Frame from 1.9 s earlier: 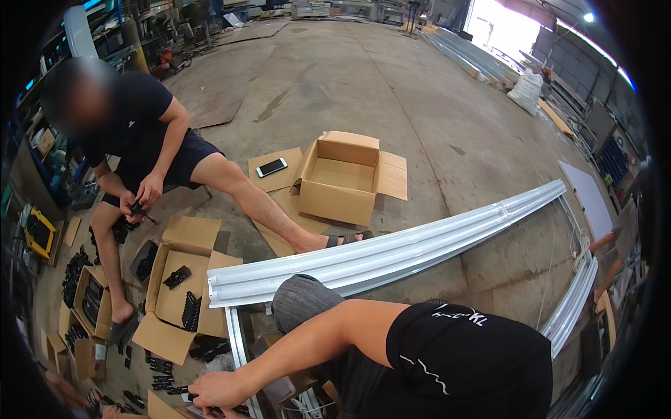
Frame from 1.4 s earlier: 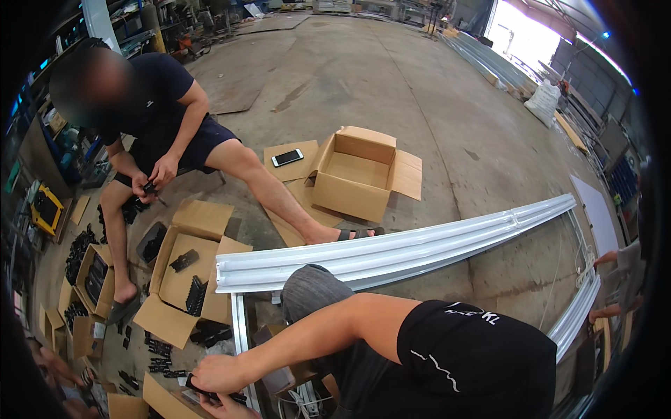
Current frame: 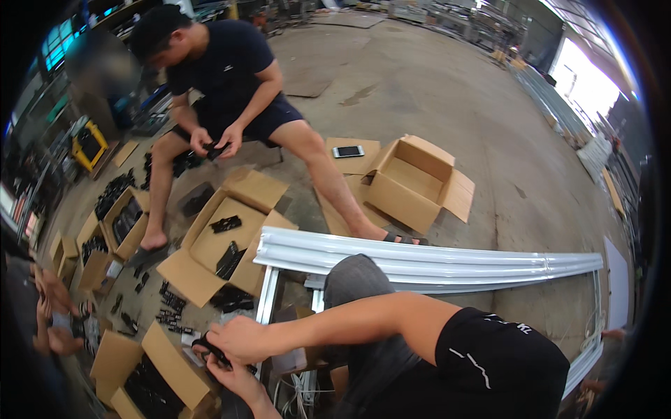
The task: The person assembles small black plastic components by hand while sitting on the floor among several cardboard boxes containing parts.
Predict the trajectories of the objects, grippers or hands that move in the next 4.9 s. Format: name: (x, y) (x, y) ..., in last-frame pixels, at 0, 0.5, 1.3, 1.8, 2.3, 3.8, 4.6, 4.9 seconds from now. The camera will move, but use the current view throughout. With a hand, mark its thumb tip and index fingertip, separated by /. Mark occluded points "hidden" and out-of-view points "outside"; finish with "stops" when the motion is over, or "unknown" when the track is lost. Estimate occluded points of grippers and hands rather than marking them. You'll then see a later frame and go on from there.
black tubular hinge connector: (214, 352) (220, 346) (229, 351) (231, 351) (224, 345) (172, 418) stops
left hand: (230, 351)/(213, 347) (233, 349)/(221, 347) (238, 349)/(225, 344) (237, 349)/(223, 344) (238, 347)/(224, 343) (173, 409)/(169, 410) (170, 409)/(167, 408) (168, 408)/(167, 405)
right hand: (230, 354)/(222, 338) (225, 352)/(231, 339) (228, 351)/(225, 338) (226, 350)/(231, 338) (223, 352)/(240, 339) (247, 335)/(247, 334) (245, 332)/(244, 328) (245, 337)/(246, 336)

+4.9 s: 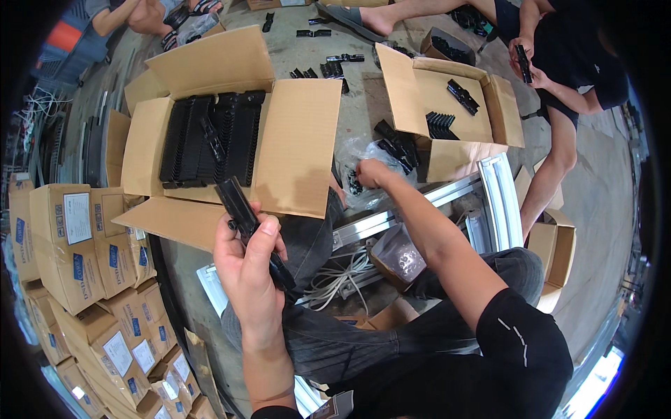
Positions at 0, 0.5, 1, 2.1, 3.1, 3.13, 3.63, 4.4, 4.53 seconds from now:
black tubular hinge connector: (250, 228) (265, 232) (296, 230) (398, 246) (366, 233) (365, 233) (364, 233) (371, 234) (372, 234)
left hand: (265, 219)/(257, 203) (273, 220)/(275, 202) (284, 209)/(316, 203) (381, 213)/(409, 225) (343, 200)/(374, 216) (342, 201)/(374, 216) (329, 205)/(371, 215) (342, 204)/(379, 219) (343, 204)/(380, 218)
right hand: (360, 180)/(360, 179) (358, 185)/(358, 181) (373, 152)/(376, 162) (412, 257)/(412, 257) (461, 227)/(455, 223) (460, 225)/(454, 223) (415, 232)/(416, 229) (406, 222)/(407, 215) (402, 225)/(405, 218)

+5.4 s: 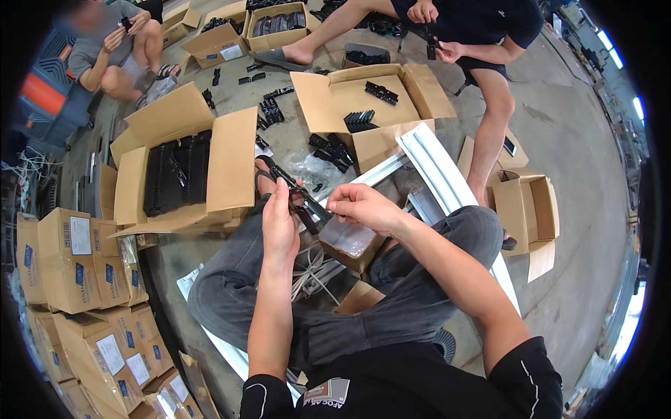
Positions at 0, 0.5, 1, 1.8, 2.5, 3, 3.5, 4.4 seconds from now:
black tubular hinge connector: (298, 193) (298, 197) (298, 199) (289, 197) (290, 188) (290, 189) (283, 185) (297, 193)
small metal bolt: (328, 208) hidden hidden hidden hidden hidden (335, 196) (323, 191)
left hand: (276, 183)/(297, 181) (278, 183)/(297, 183) (279, 185)/(297, 184) (282, 189)/(290, 186) (292, 190)/(292, 179) (293, 193)/(288, 177) (292, 195)/(278, 164) (318, 209)/(292, 171)
right hand: (330, 209)/(328, 213) (321, 224)/(320, 215) (320, 230)/(320, 225) (327, 228)/(317, 211) (330, 208)/(328, 204) (330, 209)/(329, 203) (337, 187)/(331, 185) (334, 193)/(336, 189)

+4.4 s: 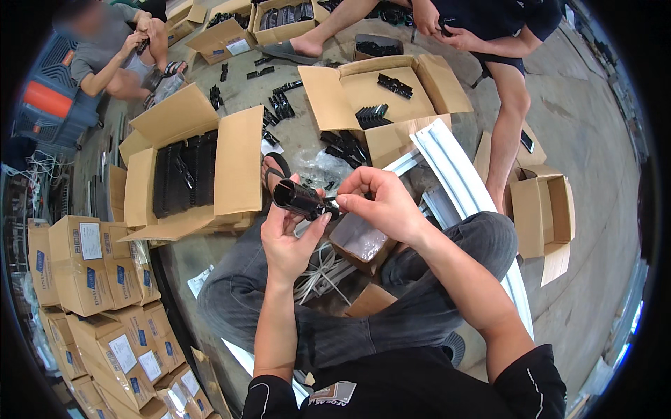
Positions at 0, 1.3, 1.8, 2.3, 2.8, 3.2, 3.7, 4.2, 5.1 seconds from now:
black tubular hinge connector: (303, 201) (313, 211) (303, 205) (311, 195) (318, 187) (318, 183) (307, 183) (320, 185) (327, 190)
left hand: (326, 217)/(297, 177) (333, 225)/(308, 184) (328, 222)/(294, 179) (324, 206)/(306, 182) (315, 202)/(314, 183) (313, 199)/(324, 191) (298, 193)/(305, 190) (302, 198)/(313, 196) (310, 202)/(319, 200)
right hand: (342, 201)/(344, 196) (343, 207)/(343, 204) (338, 204)/(336, 203) (336, 221)/(331, 194) (337, 203)/(331, 198) (337, 202)/(336, 191) (346, 202)/(338, 198) (335, 210)/(334, 200) (334, 215)/(337, 206)

